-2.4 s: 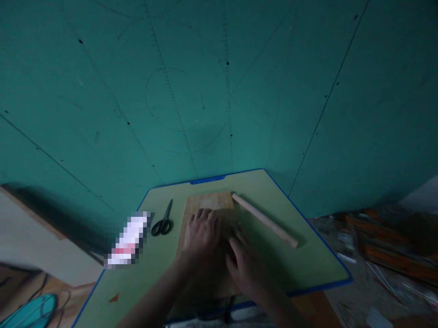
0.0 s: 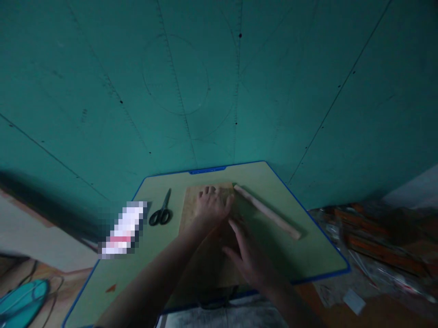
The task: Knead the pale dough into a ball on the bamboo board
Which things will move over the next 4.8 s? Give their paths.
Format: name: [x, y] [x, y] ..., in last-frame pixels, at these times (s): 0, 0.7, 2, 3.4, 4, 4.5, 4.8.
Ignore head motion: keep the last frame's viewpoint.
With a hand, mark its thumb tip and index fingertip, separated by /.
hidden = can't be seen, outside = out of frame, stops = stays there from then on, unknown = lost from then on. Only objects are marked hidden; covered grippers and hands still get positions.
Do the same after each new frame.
pale dough ball: hidden [210, 195] hidden hidden [198, 221] [204, 208] hidden
bamboo cutting board: [207, 236] [207, 236] [207, 238] [207, 227] stops
right hand: [228, 245]/[227, 217] [229, 243]/[226, 222] [230, 242]/[224, 224] [224, 236]/[220, 217] stops

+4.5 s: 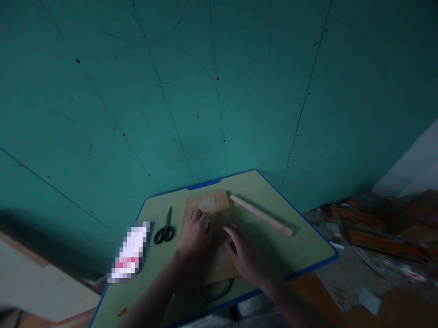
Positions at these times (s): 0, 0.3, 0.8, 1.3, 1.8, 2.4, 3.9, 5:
pale dough ball: [205, 220] hidden hidden hidden [204, 225] [201, 225] [211, 247] hidden
left hand: [208, 222]/[211, 220] [211, 218]/[215, 215] [219, 202]/[211, 198] [216, 219]/[216, 216] [180, 218]/[184, 215] [179, 219]/[182, 218] [138, 222]/[173, 220] [200, 228]/[201, 216]
right hand: [229, 244]/[221, 228] [229, 245]/[219, 229] [230, 246]/[219, 231] [230, 243]/[221, 230] [215, 233]/[211, 220] [198, 230]/[195, 226] [204, 244]/[209, 254] [198, 223]/[197, 215]

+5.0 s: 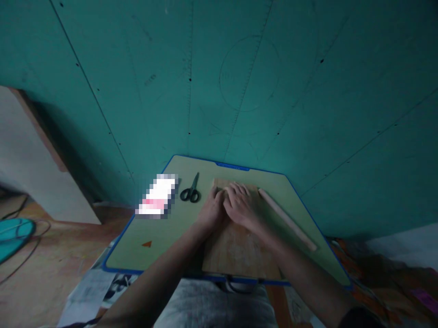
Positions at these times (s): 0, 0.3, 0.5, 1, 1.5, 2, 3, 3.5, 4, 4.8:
pale dough ball: hidden hidden [239, 203] [237, 198] [252, 206] [249, 212] [242, 218] [243, 216] [237, 207] hidden
left hand: [226, 203]/[229, 194] [224, 204]/[224, 187] [220, 204]/[222, 186] [217, 202]/[222, 192] [218, 204]/[225, 195] [219, 203]/[225, 200] stops
right hand: [226, 198]/[224, 191] [225, 189]/[223, 180] [237, 180]/[230, 178] [234, 190]/[233, 198] [252, 180]/[254, 196] [249, 194]/[244, 201] [230, 193]/[230, 201] [231, 199]/[230, 206] [231, 202]/[235, 210] [224, 203]/[227, 202]

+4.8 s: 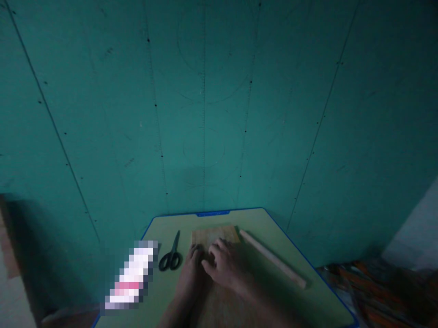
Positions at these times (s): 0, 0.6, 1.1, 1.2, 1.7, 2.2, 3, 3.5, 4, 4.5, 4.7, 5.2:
pale dough ball: hidden hidden [216, 238] [217, 237] [223, 260] [225, 270] hidden hidden [230, 280] [220, 254] [230, 258] hidden
wooden rolling pin: [272, 258] [272, 258] [272, 258] [272, 258] [272, 258] [268, 257] [264, 256] stops
left hand: [202, 260]/[207, 254] [202, 259]/[207, 255] [200, 260]/[208, 253] [200, 258]/[207, 253] [200, 265]/[203, 248] [204, 262]/[207, 253] [208, 269]/[209, 256] [206, 263]/[209, 254] stops
right hand: [206, 260]/[209, 257] [206, 253]/[209, 238] [212, 219]/[211, 223] [214, 216]/[213, 220] [220, 268]/[218, 258] [226, 255]/[218, 257] [207, 267]/[214, 275] [209, 257]/[208, 255] [228, 271]/[217, 268] [215, 252]/[212, 254] [228, 248]/[222, 246] [210, 270]/[209, 267]

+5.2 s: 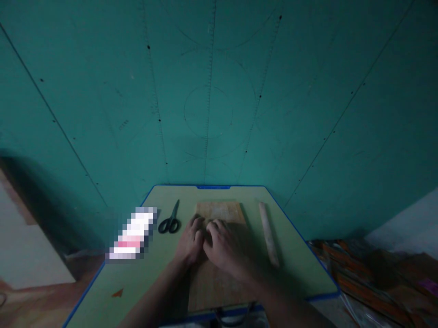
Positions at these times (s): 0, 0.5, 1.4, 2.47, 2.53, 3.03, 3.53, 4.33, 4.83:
bamboo cutting board: [223, 252] [223, 252] [223, 252] [223, 252] [223, 252] [223, 252] [223, 252] [225, 242] [226, 246]
left hand: [201, 230]/[208, 226] [201, 227]/[204, 220] [200, 228]/[204, 220] [204, 229]/[206, 222] [203, 228]/[206, 221] [200, 227]/[205, 220] [203, 232]/[206, 219] [200, 231]/[207, 223] [198, 232]/[199, 219]

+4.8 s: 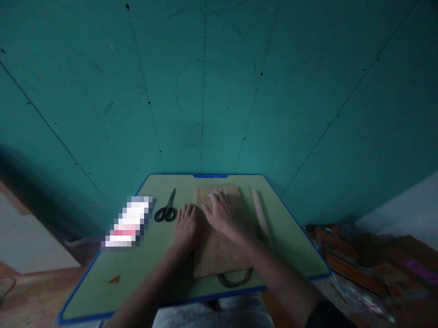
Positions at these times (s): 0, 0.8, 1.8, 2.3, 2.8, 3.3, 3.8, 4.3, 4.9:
pale dough ball: [230, 215] [224, 209] [206, 228] hidden hidden hidden hidden hidden hidden
left hand: [195, 220]/[196, 208] [195, 220]/[198, 207] [207, 234]/[211, 226] [224, 226]/[224, 214] [223, 199]/[221, 195] [209, 222]/[214, 208] [233, 204]/[231, 200] unknown
right hand: [203, 206]/[207, 200] [219, 199]/[213, 198] [230, 232]/[224, 219] [230, 242]/[226, 221] [231, 241]/[228, 221] [233, 239]/[225, 239] [229, 245]/[225, 253] [228, 247]/[222, 236] [227, 246]/[231, 223]

